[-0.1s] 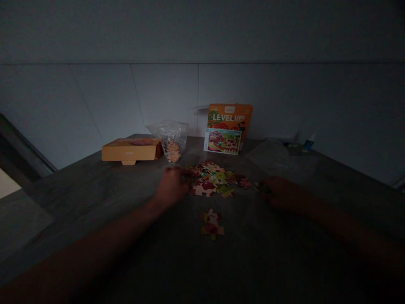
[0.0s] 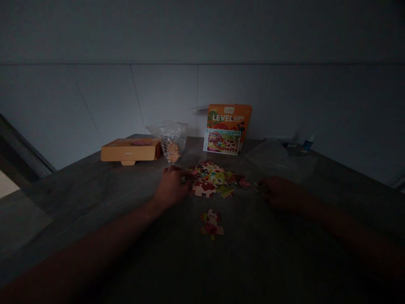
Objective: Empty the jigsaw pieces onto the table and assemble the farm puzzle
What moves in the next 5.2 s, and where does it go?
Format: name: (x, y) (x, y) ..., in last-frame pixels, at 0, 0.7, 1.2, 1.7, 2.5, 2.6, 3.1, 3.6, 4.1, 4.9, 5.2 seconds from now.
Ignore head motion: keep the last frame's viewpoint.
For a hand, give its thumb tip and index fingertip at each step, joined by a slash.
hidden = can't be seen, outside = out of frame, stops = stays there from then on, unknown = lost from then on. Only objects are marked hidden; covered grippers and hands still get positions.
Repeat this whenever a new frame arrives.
pink pig puzzle piece: (244, 182) (244, 182) (244, 182) (244, 182) (245, 183) (244, 183) (245, 179) (244, 179) (227, 201) (224, 197) (222, 195)
lime green patterned puzzle piece: (260, 187) (237, 189) (221, 200) (220, 199) hidden hidden hidden hidden hidden hidden hidden
left hand: (190, 179)/(194, 176) (210, 200)/(217, 169) (210, 206)/(220, 195) (209, 202)/(222, 189) (185, 176)/(191, 173) (185, 178)/(192, 175) (194, 178)/(200, 177) (199, 187)/(209, 187) (213, 208)/(222, 189) (215, 208)/(214, 189) (212, 192)/(208, 189)
right hand: (264, 195)/(258, 188) (240, 194)/(235, 180) (234, 203)/(223, 190) (230, 205)/(221, 190) (244, 184)/(240, 176) (243, 185)/(238, 177) (242, 187)/(242, 172) (241, 187)/(243, 173) (225, 212)/(221, 184) (223, 208)/(226, 177) (225, 206)/(220, 185)

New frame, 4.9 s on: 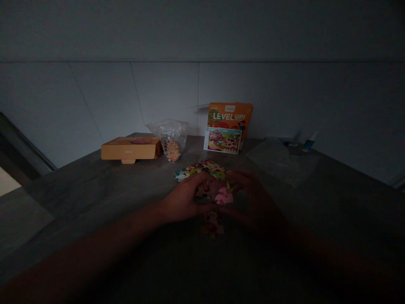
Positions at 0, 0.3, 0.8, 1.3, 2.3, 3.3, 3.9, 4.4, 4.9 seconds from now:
pink pig puzzle piece: (224, 196) (222, 194) (222, 196) (221, 197) (206, 176) (197, 176) hidden hidden hidden
orange and green puzzle piece: hidden hidden hidden hidden hidden (232, 181) (233, 172) (215, 194) (217, 195)
left hand: (215, 207)/(214, 188) (212, 191)/(208, 188) (211, 194)/(219, 188) (211, 197)/(219, 193) (196, 175)/(202, 171) (192, 179)/(194, 175) (198, 178)/(202, 170) (213, 197)/(213, 189) (215, 199)/(219, 184)
right hand: (223, 207)/(226, 176) (226, 205)/(220, 184) (230, 203)/(219, 183) (230, 205)/(216, 185) (235, 191)/(230, 172) (238, 187)/(236, 183) (240, 180)/(236, 178) (228, 206)/(224, 187) (228, 202)/(222, 185)

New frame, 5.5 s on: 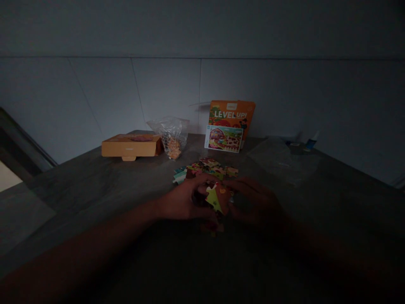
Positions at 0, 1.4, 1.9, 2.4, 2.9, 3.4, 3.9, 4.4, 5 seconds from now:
cow head puzzle piece: (213, 225) (213, 225) (213, 225) (213, 225) (213, 225) (213, 225) (209, 226) (206, 211) (206, 212)
brown-spotted cow body puzzle piece: (207, 189) (207, 189) (209, 193) (214, 198) (220, 199) (223, 199) (227, 202) (225, 213) (224, 212)
left hand: (216, 220)/(221, 187) (202, 195)/(208, 180) (202, 198)/(209, 188) (207, 199)/(216, 198) (216, 196)/(221, 196) (213, 195)/(223, 192) (207, 244)/(228, 189) (209, 229)/(222, 196) (207, 229)/(212, 218)
right hand: (230, 201)/(223, 184) (229, 195)/(225, 180) (227, 200)/(217, 189) (227, 207)/(213, 197) (227, 207)/(220, 188) (231, 203)/(221, 185) (236, 208)/(228, 197) (232, 219)/(230, 212) (231, 216)/(224, 208)

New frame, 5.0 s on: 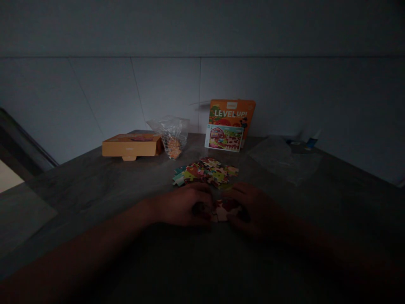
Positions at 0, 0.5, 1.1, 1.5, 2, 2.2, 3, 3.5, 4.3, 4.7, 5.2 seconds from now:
brown-spotted cow body puzzle piece: (225, 211) (223, 213) (223, 213) (222, 214) (221, 213) (221, 213) (224, 219) stops
left hand: (208, 228)/(213, 217) (208, 228)/(210, 221) (207, 226)/(209, 221) (208, 226)/(208, 222) (208, 226)/(207, 221) (207, 227)/(207, 222) (201, 201)/(209, 208) (200, 206)/(212, 212) (199, 186)/(202, 171) (197, 182)/(196, 173) (194, 171)/(188, 164)
right hand: (232, 215)/(225, 207) (231, 217)/(223, 215) (232, 217)/(223, 215) (232, 217)/(222, 213) (232, 217)/(224, 215) (229, 216)/(222, 215) (238, 214)/(233, 216) (237, 216)/(231, 222) (236, 195)/(231, 195) stops

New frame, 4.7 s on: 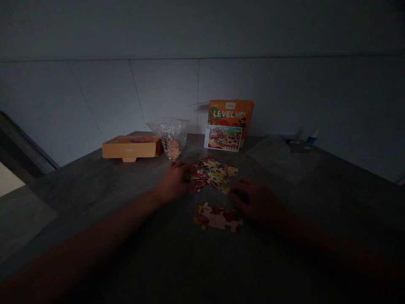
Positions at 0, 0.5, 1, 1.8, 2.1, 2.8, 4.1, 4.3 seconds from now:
left hand: (197, 182)/(196, 173) (193, 171)/(188, 165) (205, 187)/(209, 182) (206, 198)/(213, 188) (198, 188)/(211, 187) (204, 194)/(212, 195) (209, 211)/(217, 208) (208, 210)/(224, 189)
right hand: (234, 195)/(231, 196) (235, 195)/(231, 196) (231, 197)/(224, 191) (229, 199)/(220, 192) (230, 194)/(229, 190) (233, 195)/(232, 193) (231, 199)/(226, 184) (234, 191)/(227, 188)

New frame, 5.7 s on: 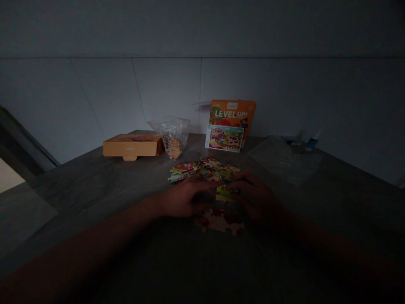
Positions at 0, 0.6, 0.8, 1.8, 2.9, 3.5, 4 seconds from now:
brown-spotted cow body puzzle piece: (227, 222) (228, 232) (227, 234) (227, 234) (222, 215) stops
green grass edge puzzle piece: (223, 193) (223, 201) (222, 203) (246, 180) (243, 182) stops
pink pig puzzle piece: hidden hidden hidden hidden hidden (215, 202) (227, 198)
left hand: (208, 207)/(225, 182) (208, 209)/(226, 187) (209, 209)/(226, 192) (206, 232)/(214, 219) (186, 173)/(188, 168) (211, 199)/(224, 199) (207, 180)/(209, 181)
right hand: (235, 194)/(228, 191) (232, 199)/(228, 196) (232, 200)/(227, 199) (252, 182)/(251, 179) (251, 183)/(246, 181) (230, 203)/(225, 199) (237, 201)/(237, 208)

